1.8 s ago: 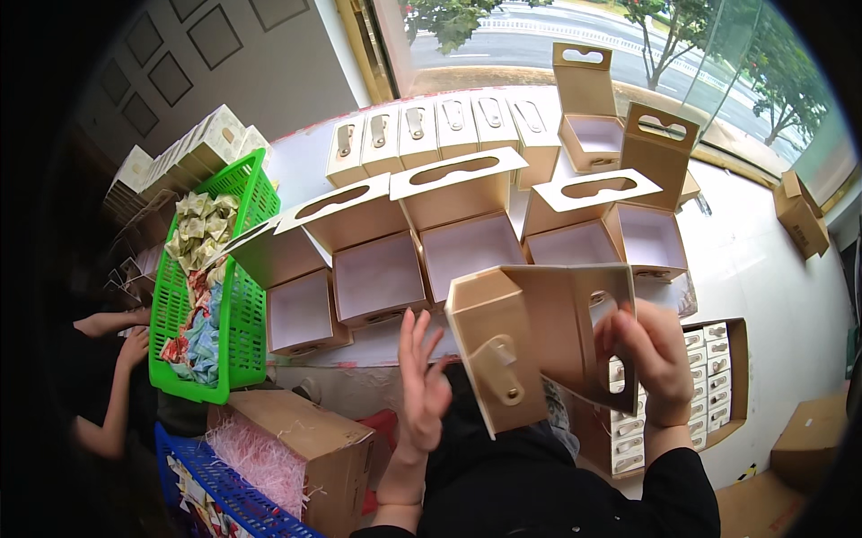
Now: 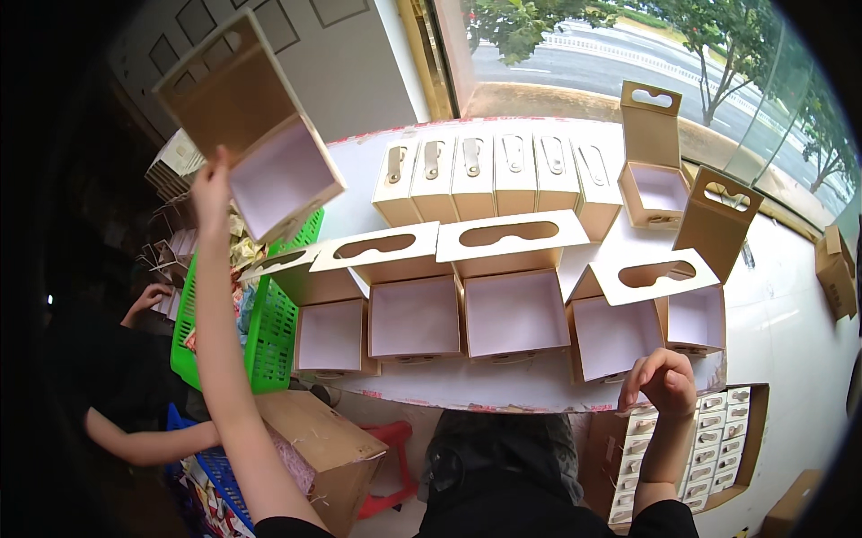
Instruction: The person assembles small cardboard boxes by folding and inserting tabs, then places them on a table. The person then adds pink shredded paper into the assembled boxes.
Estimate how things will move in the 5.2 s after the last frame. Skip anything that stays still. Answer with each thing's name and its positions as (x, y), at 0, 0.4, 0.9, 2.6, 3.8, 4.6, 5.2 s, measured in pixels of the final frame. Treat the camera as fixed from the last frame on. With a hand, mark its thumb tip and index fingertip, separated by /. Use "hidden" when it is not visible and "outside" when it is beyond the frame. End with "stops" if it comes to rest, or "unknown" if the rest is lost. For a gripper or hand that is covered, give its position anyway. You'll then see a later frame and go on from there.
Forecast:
cream and gold gift box: (259, 145) (341, 174) (349, 196) (349, 182) stops
cream and gold gift box: (395, 180) (395, 180) (395, 180) (416, 316) (507, 412) (522, 444) (533, 437)
left hand: (225, 143)/(231, 158) (315, 163)/(305, 182) (323, 196)/(311, 201) (337, 389)/(292, 289) (457, 466)/(433, 394) (532, 503)/(490, 487) (528, 516)/(543, 476)
right hand: (673, 377)/(645, 383) (663, 370)/(639, 375) (648, 364)/(626, 369) unknown

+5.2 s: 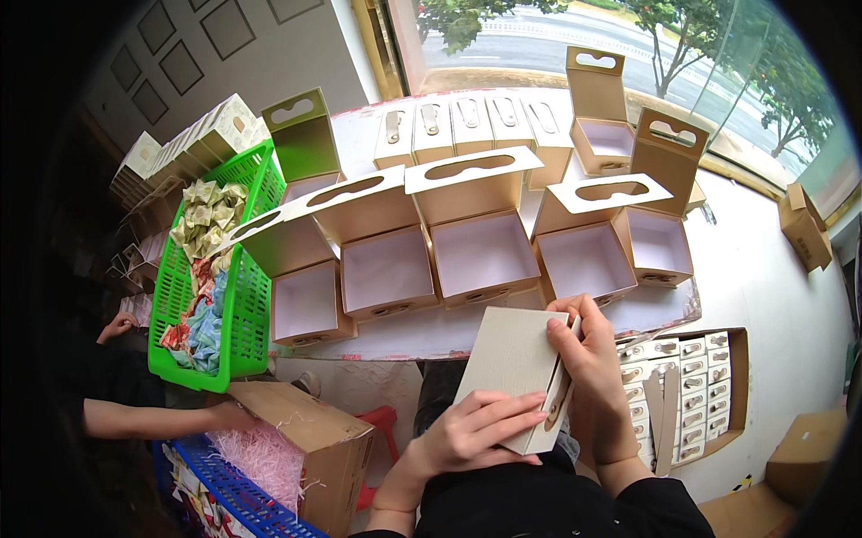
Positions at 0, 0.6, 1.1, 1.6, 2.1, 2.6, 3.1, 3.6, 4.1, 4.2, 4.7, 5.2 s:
cream and gold gift box: (519, 379) (532, 394) (531, 386) (487, 333) (505, 341) (463, 376) (480, 357) (608, 172) (564, 81) (564, 82) (578, 86) (487, 45)
cream and gold gift box: (393, 134) (393, 134) (393, 134) (393, 134) (393, 134) (393, 134) (393, 134) (393, 134) (393, 134) (393, 134) (411, 145) (433, 152)
left hand: (534, 458)/(539, 406) (520, 469)/(545, 373) (527, 462)/(549, 388) (537, 405)/(535, 365) (494, 393)/(477, 356) (361, 453)/(336, 357) (373, 449)/(344, 371) (338, 333)/(311, 265) (401, 149)/(384, 114) (408, 154)/(391, 122) (446, 142)/(411, 115) (385, 121)/(389, 116)
right hand: (547, 322)/(554, 318) (563, 349)/(572, 330) (586, 335)/(588, 316) (572, 319)/(565, 316) (609, 275)/(596, 278) (625, 298)/(592, 307) (625, 332)/(591, 312) (753, 143)/(729, 125) (652, 35)/(641, 40) (647, 36)/(637, 42) (656, 47)/(645, 53) (573, 4)/outside

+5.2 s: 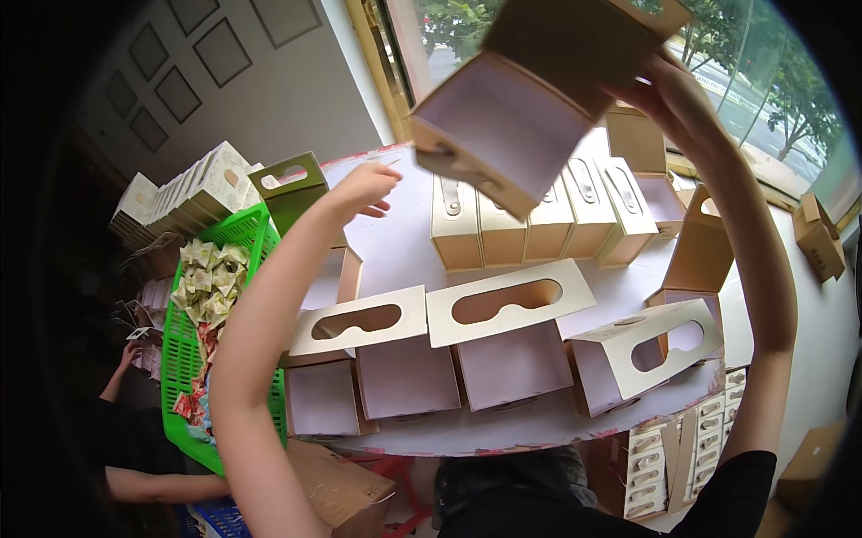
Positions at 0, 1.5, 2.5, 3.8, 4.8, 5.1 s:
cream and gold gift box: (525, 101) (389, 229) (384, 243) stops
cream and gold gift box: (455, 218) (456, 226) (467, 132) (515, 515) outside outside
left hand: (398, 183)/(403, 172) (373, 261)/(379, 234) (397, 218)/(375, 155) outside/(546, 535) outside outside
right hand: (634, 49)/(618, 36) (454, 260)/(465, 192) (486, 120)/(464, 55) (548, 533)/(558, 465) (624, 437)/(593, 441) (620, 447)/(587, 457)

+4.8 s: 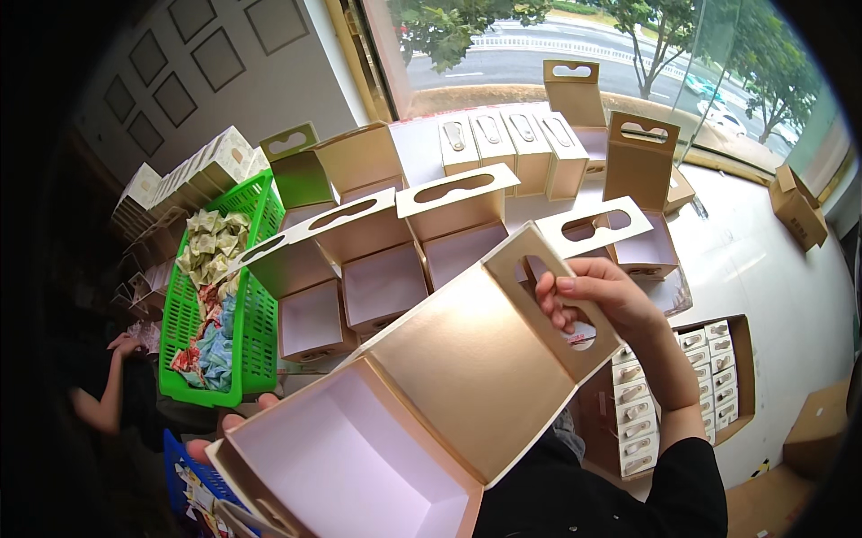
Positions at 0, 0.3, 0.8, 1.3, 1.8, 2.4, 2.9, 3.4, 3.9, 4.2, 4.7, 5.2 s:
cream and gold gift box: (418, 410) (409, 417) (503, 342) (455, 353) (439, 341) (485, 336) (478, 281) (482, 278) (476, 274) (480, 269) stops
cream and gold gift box: (458, 144) (458, 144) (458, 144) (458, 144) (460, 155) (435, 125) (592, 157) (619, 308) (623, 297) (621, 213) (564, 160) (550, 139)
left hand: (371, 530)/(317, 501) outside/(311, 523) (309, 376)/(335, 340) (410, 332)/(412, 327) (392, 321)/(402, 325) (445, 309)/(451, 312) (441, 268)/(429, 265) (466, 316)/(430, 292) (499, 354)/(493, 344) (498, 347)/(492, 338) (590, 305)/(581, 262) (559, 299)/(569, 291)
right hand: (561, 277)/(537, 291) (559, 282)/(534, 305) (608, 273)/(593, 286) (561, 148)/(533, 198) (437, 155)/(474, 155) (434, 117)/(458, 120) (663, 184)/(636, 168) (668, 312)/(636, 298) (671, 306)/(643, 291) (682, 224)/(658, 221) (621, 155)/(590, 151) (607, 137)/(575, 134)

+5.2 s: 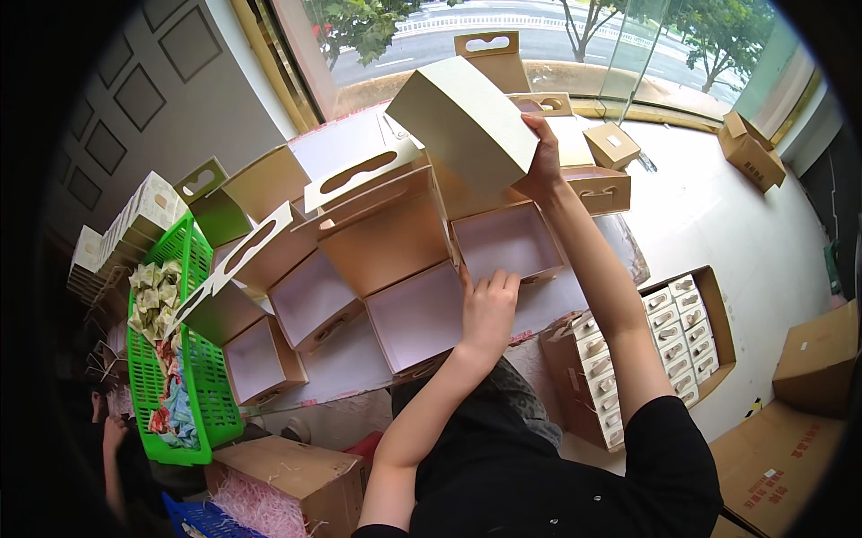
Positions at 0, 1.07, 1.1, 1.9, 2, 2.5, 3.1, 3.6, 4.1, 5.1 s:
cream and gold gift box: (401, 278) (414, 269) (416, 269) (375, 270) stops
cream and gold gift box: (462, 124) (522, 175) (525, 175) (504, 169) (504, 169) (504, 170) (450, 303) (450, 366) (437, 380) (407, 389)
cream and gold gift box: (296, 278) (296, 278) (296, 278) (300, 256) (303, 257) (293, 233) (292, 224) stops
cream and gold gift box: (501, 229) (479, 195) stops
left hand: (500, 294)/(510, 283) (464, 329)/(459, 306) (465, 328)/(460, 305) (351, 301)/(332, 292) (341, 302)/(331, 297) (326, 278)/(316, 267) (467, 359)/(419, 311) (432, 388)/(433, 349) (400, 397)/(413, 353) (371, 396)/(393, 359)
right hand: (529, 111)/(491, 113) (578, 165)/(545, 163) (578, 165)/(547, 163) (556, 157)/(532, 157) (556, 156)/(534, 158) (560, 161)/(529, 159) (534, 300)/(493, 252) (524, 347)/(476, 268) (490, 365)/(506, 311) (495, 379)/(466, 358)

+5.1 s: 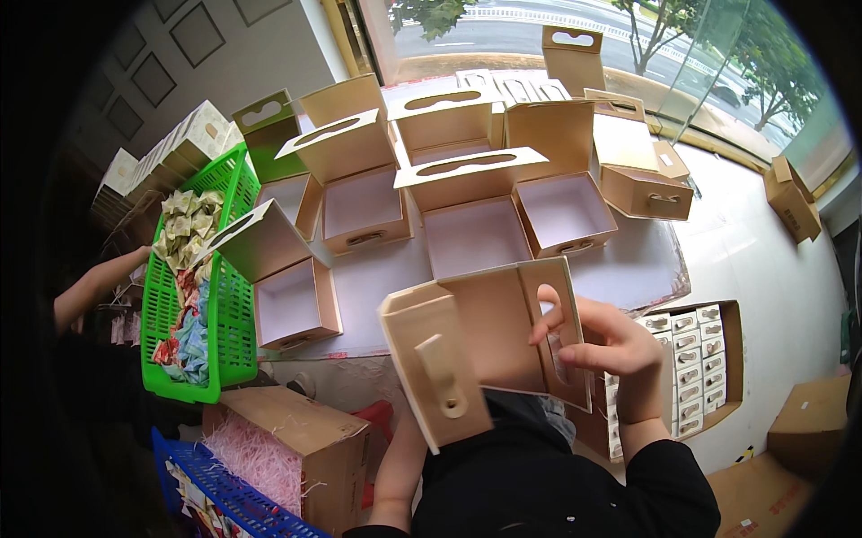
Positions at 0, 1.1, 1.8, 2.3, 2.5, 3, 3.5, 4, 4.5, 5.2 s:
cream and gold gift box: (471, 350) (392, 311) (363, 259) (363, 245) stops
cream and gold gift box: (474, 82) (474, 82) (474, 82) (478, 87) (474, 90) (462, 18) (511, 311) (495, 345) (480, 334) (506, 347)
left hand: (408, 357)/(437, 324) (379, 392)/(316, 374) (390, 348)/(329, 339) (399, 340)/(338, 329) (397, 344)/(336, 329) (387, 349)/(361, 335) (450, 384)/(461, 315) (464, 389)/(462, 336) (454, 389)/(443, 343) (486, 388)/(406, 328)
right hand: (561, 353)/(535, 327) (398, 255)/(389, 246) (355, 115)/(369, 115) (457, 94)/(476, 78) (455, 106)/(458, 74) outside (557, 286)/(528, 176) (561, 316)/(566, 267) (572, 260)/(555, 266) (595, 382)/(576, 328)

